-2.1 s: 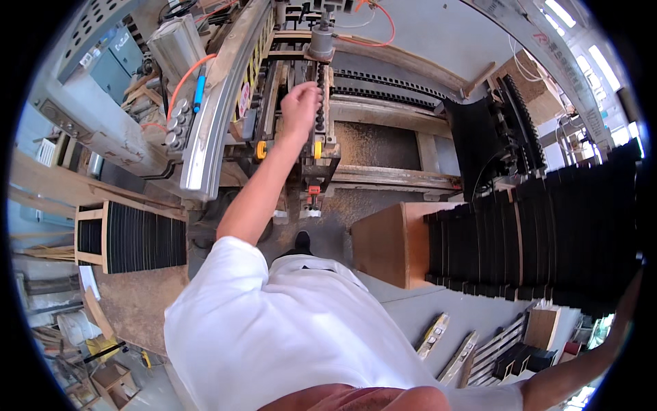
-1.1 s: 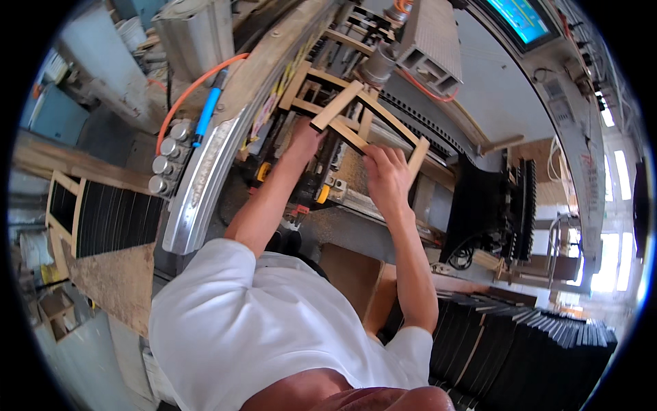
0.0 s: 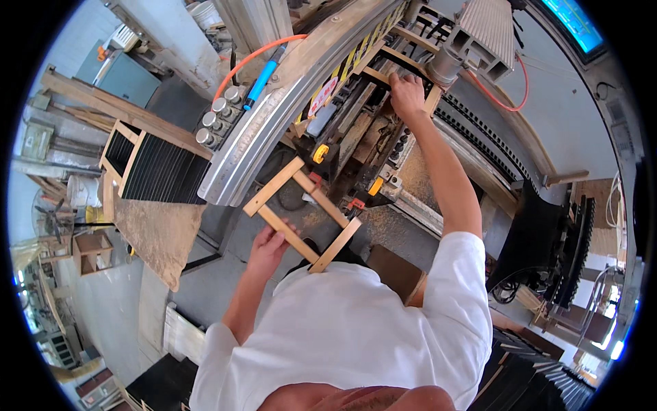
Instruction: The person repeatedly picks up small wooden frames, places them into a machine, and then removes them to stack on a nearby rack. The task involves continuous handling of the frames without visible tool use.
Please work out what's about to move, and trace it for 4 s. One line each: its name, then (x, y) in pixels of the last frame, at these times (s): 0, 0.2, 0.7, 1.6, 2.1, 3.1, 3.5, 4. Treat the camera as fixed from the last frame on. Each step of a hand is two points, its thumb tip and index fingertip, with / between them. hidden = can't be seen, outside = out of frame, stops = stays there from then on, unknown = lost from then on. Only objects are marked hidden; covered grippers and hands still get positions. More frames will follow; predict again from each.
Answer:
small wooden frame: (303, 215) (284, 225) (280, 219) (261, 224) (147, 214) (117, 152) stops
small wooden frame: (400, 78) (408, 64) (408, 49) stops
left hand: (281, 233)/(286, 222) (266, 240)/(270, 231) (270, 232)/(272, 227) (252, 234)/(254, 228) (132, 246)/(134, 235) (185, 197)/(188, 191) (330, 267)/(333, 261) (343, 219)/(347, 216)
right hand: (396, 90)/(394, 82) (401, 77)/(400, 68) (408, 61)/(404, 59) (407, 64)/(405, 58) (401, 51)/(402, 44) (501, 217)/(522, 191) unknown

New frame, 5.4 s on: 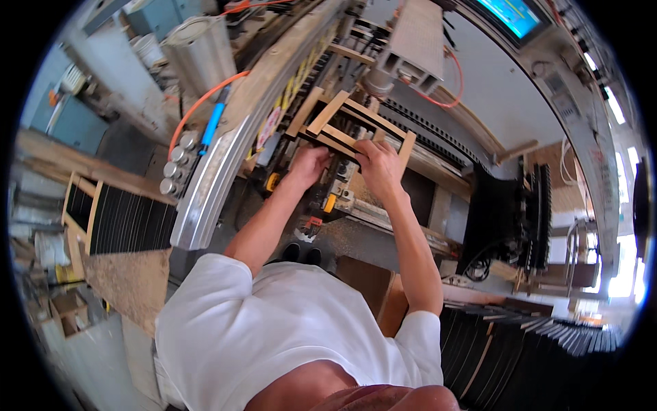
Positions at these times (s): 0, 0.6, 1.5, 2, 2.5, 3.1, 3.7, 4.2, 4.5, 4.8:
small wooden frame: (326, 125) (310, 182) (251, 250) (251, 244) (258, 242) (242, 247) (121, 276) (83, 197) (82, 202) (76, 210)
small wooden frame: (362, 130) (335, 113) (337, 88) (343, 67) (343, 65) (342, 66) (342, 66) (341, 73) stops
left hand: (326, 147)/(329, 139) (293, 194)/(298, 185) (236, 263)/(239, 256) (239, 260)/(242, 255) (249, 254)/(250, 250) (242, 256)/(237, 252) (115, 303)/(113, 292) (68, 223)/(72, 223) (68, 230)/(70, 229) (142, 263)/(142, 255)
right hand: (361, 157)/(360, 149) (332, 132)/(332, 123) (332, 100)/(328, 94) (338, 78)/(337, 76) (339, 76)/(338, 74) (339, 75)/(338, 72) (337, 75)/(336, 68) (321, 109)/(322, 103) (331, 141)/(330, 134) (355, 167)/(359, 145)

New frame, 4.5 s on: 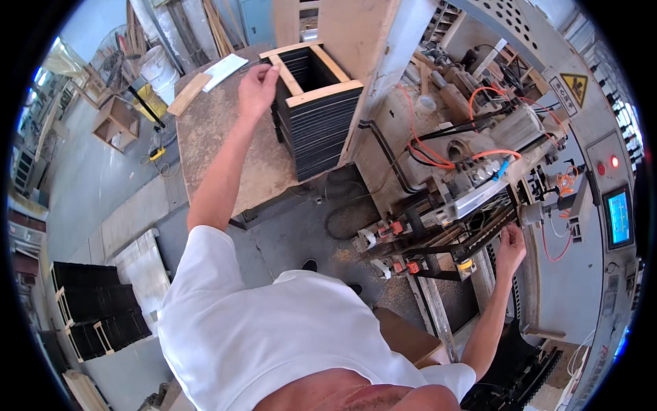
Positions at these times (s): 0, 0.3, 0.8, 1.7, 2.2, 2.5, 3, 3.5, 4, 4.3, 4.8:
small wooden frame: (513, 195) (513, 195) (513, 195) (513, 195) (512, 186) (506, 204) (494, 215) (460, 249) (426, 249) (423, 251) (408, 248)
small wooden frame: hidden hidden hidden (554, 376) (521, 326) (522, 273) (501, 218) (509, 202) (516, 188) (516, 185) (516, 182)
left hand: (280, 69)/(275, 71) (361, 176)/(363, 172) (397, 295)/(399, 294) (498, 207)/(494, 214) (504, 184)/(500, 188) (495, 203)/(489, 204) (478, 220)/(481, 219) (428, 244)/(431, 240) (392, 251)/(394, 247) (391, 250)/(392, 248) (379, 250)/(378, 246)
right hand: (507, 230)/(508, 226) (541, 254)/(547, 246) unknown

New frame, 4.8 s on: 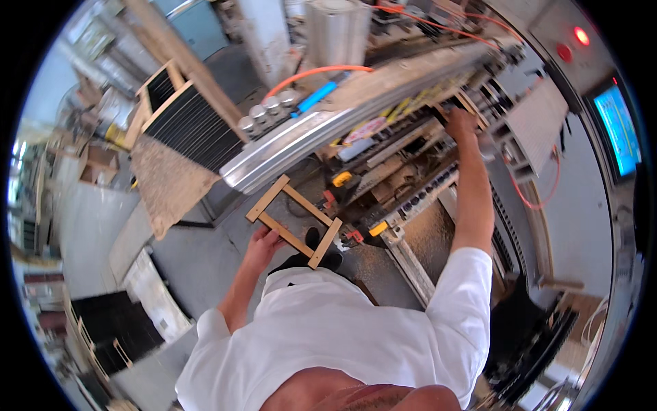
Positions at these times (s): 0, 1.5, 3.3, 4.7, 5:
small wooden frame: (295, 221) (162, 91) (160, 84) stops
small wooden frame: (459, 111) (446, 130) (446, 130) (407, 172) (353, 216)
small wooden frame: hidden hidden hidden (426, 168) (438, 144)
left hand: (276, 228)/(281, 223) (142, 98)/(141, 98) (399, 172)/(401, 171) (391, 175)/(395, 173) (325, 210)/(334, 203)
right hand: (452, 123)/(452, 118) (403, 192)/(415, 180) unknown

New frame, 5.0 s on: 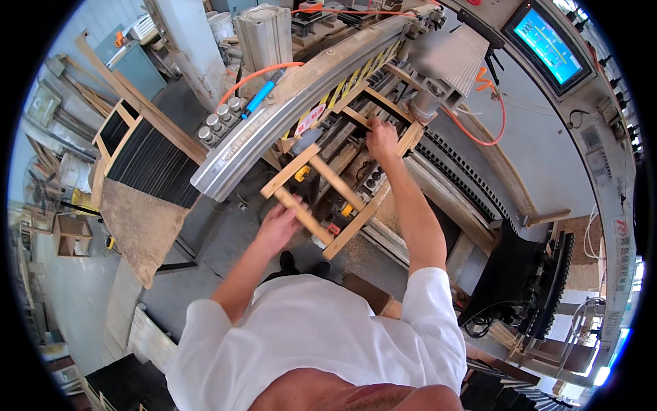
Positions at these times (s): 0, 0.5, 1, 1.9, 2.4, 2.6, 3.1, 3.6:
small wooden frame: (319, 199) (263, 226) (262, 230) (280, 228) (273, 239) (271, 236) (249, 230) (143, 213)
small wooden frame: (380, 117) (394, 90) (393, 85) (401, 89) (393, 85) (389, 86) (388, 81) (395, 88)
left hand: (294, 206)/(300, 198) (247, 240)/(251, 234) (249, 241)/(252, 237) (257, 239)/(258, 236) (245, 245)/(245, 241) (247, 239)/(248, 236) (241, 241)/(241, 238) (127, 227)/(131, 217)
right hand: (372, 134)/(372, 125) (384, 105)/(383, 98) (391, 95)/(389, 91) (381, 92)/(377, 84) (376, 94)/(373, 87) (389, 87)/(385, 79) (387, 88)/(384, 85) (392, 92)/(392, 87)

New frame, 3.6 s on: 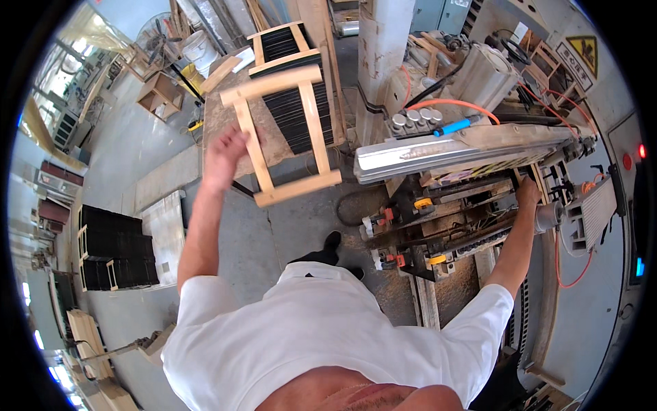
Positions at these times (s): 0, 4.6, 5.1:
small wooden frame: (281, 136) (285, 41) (285, 41)
left hand: (246, 131)/(255, 126) (513, 183)/(513, 186) (517, 192)/(515, 193)

